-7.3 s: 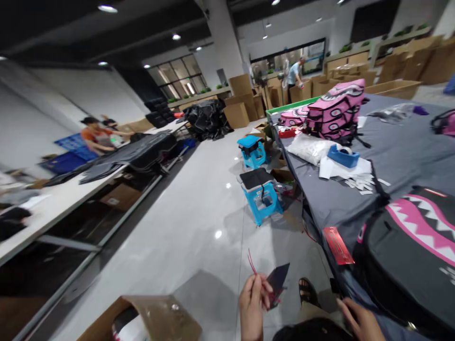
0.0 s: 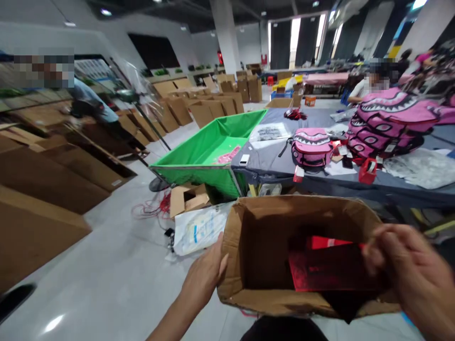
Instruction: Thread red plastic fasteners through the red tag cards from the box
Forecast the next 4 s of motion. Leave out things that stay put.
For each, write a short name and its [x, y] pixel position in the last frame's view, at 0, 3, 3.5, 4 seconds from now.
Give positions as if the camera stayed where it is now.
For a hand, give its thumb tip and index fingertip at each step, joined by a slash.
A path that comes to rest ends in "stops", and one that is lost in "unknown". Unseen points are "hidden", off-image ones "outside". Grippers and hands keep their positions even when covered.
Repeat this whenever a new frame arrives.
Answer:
bunch of red tags with plastic fasteners: [337, 270] [291, 255] [293, 262] [293, 256]
left hand: [231, 250]/[232, 243] [274, 240]/[273, 243] [295, 250]/[294, 250] unknown

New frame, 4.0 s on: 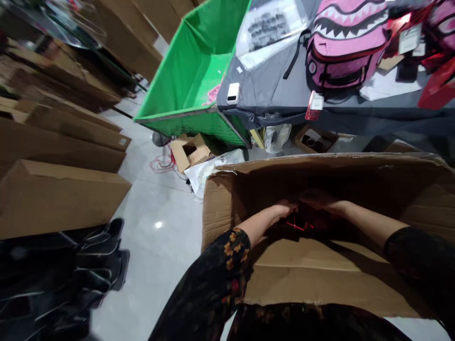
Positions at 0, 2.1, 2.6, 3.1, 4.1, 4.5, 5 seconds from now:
bunch of red tags with plastic fasteners: [299, 222] [265, 237] [258, 262] [252, 276] [272, 294] [272, 286] [271, 287]
long glossy red tag card: hidden hidden [295, 222] [296, 225] [299, 232] [314, 251] [310, 250]

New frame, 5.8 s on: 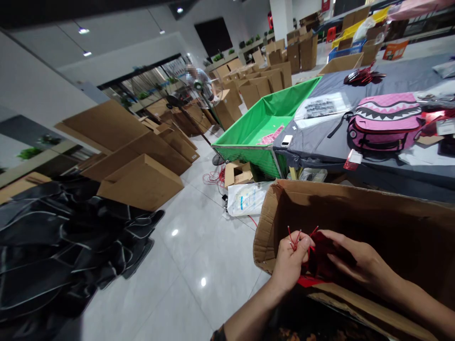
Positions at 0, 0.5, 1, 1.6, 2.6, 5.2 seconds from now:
bunch of red tags with plastic fasteners: [313, 265] [311, 264] [310, 248] [309, 257] [309, 239] [290, 243]
left hand: [313, 236]/[313, 247] [305, 229]/[311, 246] [293, 220]/[306, 222] [319, 251]/[310, 247] [314, 225]/[311, 232] [279, 211]/[284, 226]
right hand: [330, 256]/[316, 235] [312, 226]/[313, 227] [326, 225]/[321, 221] [295, 235]/[294, 240] [301, 217]/[305, 224] unknown

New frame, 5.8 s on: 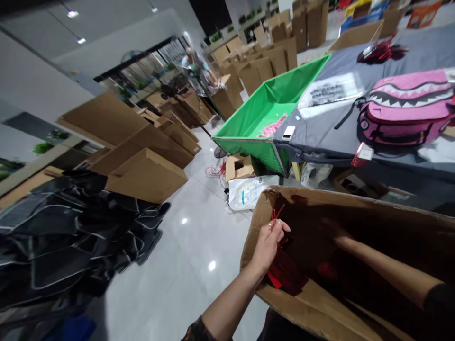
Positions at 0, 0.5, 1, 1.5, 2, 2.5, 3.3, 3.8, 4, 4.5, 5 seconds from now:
bunch of red tags with plastic fasteners: [284, 267] [279, 275] [280, 244] [299, 243] [300, 270] [298, 270] [298, 276] [299, 275] [301, 275] [290, 239] [275, 235]
small red tag card with fastener: hidden [314, 265] [338, 293] [331, 278] [334, 276] [327, 267] [336, 281] [332, 276] [332, 283] [330, 268] [331, 265]
left hand: [284, 218]/[289, 231] [314, 244]/[313, 233] [332, 313]/[314, 262] [328, 278]/[329, 272] [329, 272]/[322, 264] [320, 253]/[315, 245] [326, 268]/[320, 255] [328, 261]/[317, 257] [331, 262]/[315, 256] [333, 290]/[336, 277] [335, 270]/[328, 249]
right hand: [311, 221]/[314, 229] [307, 252]/[312, 258] [317, 232]/[317, 231] [317, 248]/[318, 254] [318, 249]/[313, 250] [332, 255]/[316, 241] [325, 238]/[310, 228] [329, 243]/[312, 240] [321, 258]/[315, 251] [366, 310]/[340, 301] outside/[351, 317]

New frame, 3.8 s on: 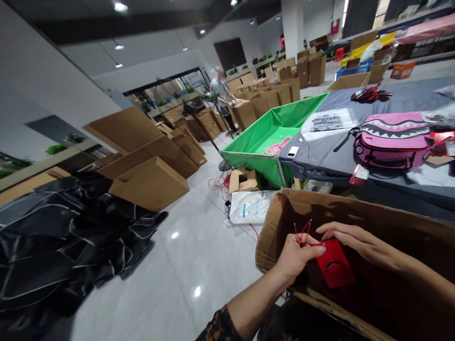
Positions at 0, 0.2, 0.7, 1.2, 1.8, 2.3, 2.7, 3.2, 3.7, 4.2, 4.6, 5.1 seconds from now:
bunch of red tags with plastic fasteners: [307, 263] [309, 264] [299, 232] [286, 230] [304, 241] [295, 228] [300, 246] [303, 253] [310, 270] [307, 260] [308, 262] [313, 271]
small red tag card with fastener: [335, 263] [335, 270] [333, 252] [333, 251] [322, 259] [304, 236] [311, 244] [306, 261] [312, 282] [315, 261] [317, 264] hidden
long translucent red tag card: hidden hidden hidden hidden hidden hidden hidden [339, 241] [340, 262] [330, 233] [332, 237] [319, 269]
left hand: [331, 247]/[321, 251] [333, 248]/[320, 250] [335, 270]/[338, 263] [337, 255]/[331, 242] [314, 224]/[316, 231] [305, 224]/[308, 230] [308, 222]/[307, 221] [313, 230]/[314, 235] [318, 242]/[319, 246] [304, 225]/[301, 226] [305, 226]/[302, 227] [318, 232]/[315, 237]
right hand: [331, 235]/[317, 237] [325, 248]/[320, 246] [362, 283]/[342, 270] [373, 299]/[350, 284] [321, 225]/[322, 230] unknown

